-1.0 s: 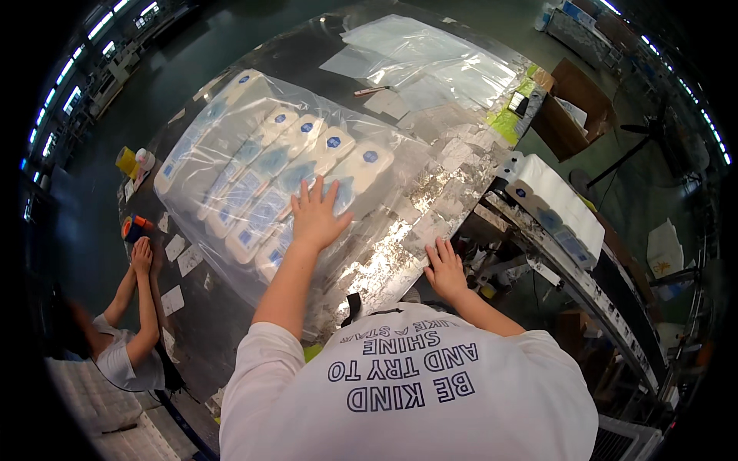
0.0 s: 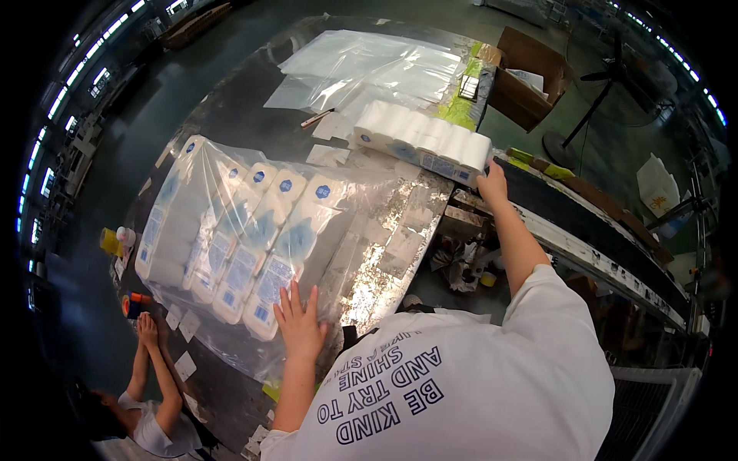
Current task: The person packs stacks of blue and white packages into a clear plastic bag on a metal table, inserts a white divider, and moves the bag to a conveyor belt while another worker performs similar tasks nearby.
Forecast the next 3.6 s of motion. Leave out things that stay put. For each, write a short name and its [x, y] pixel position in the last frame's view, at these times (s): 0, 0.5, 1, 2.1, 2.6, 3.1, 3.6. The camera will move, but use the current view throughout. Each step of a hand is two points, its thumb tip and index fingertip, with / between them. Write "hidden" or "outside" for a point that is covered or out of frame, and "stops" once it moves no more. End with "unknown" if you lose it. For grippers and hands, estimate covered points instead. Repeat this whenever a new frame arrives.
blue and white pack of paper rolls: [422, 143] [389, 141] [420, 219] [307, 282] [210, 261] [182, 215] [185, 216]
large clear plastic bag holding packs: [259, 242] [259, 242] [259, 242] [211, 266] [229, 259] [229, 240] [244, 235]
left hand: [323, 324]/[314, 290] [310, 313]/[307, 284] [306, 303]/[303, 298] [244, 309]/[239, 290] [312, 300]/[314, 282] [314, 285]/[319, 268] [317, 288]/[320, 279]
right hand: [482, 176]/[486, 163] [434, 165]/[441, 162] [450, 257]/[448, 256] [355, 268]/[340, 277] [270, 306]/[268, 306] [233, 256]/[208, 239] [405, 187]/[404, 159]

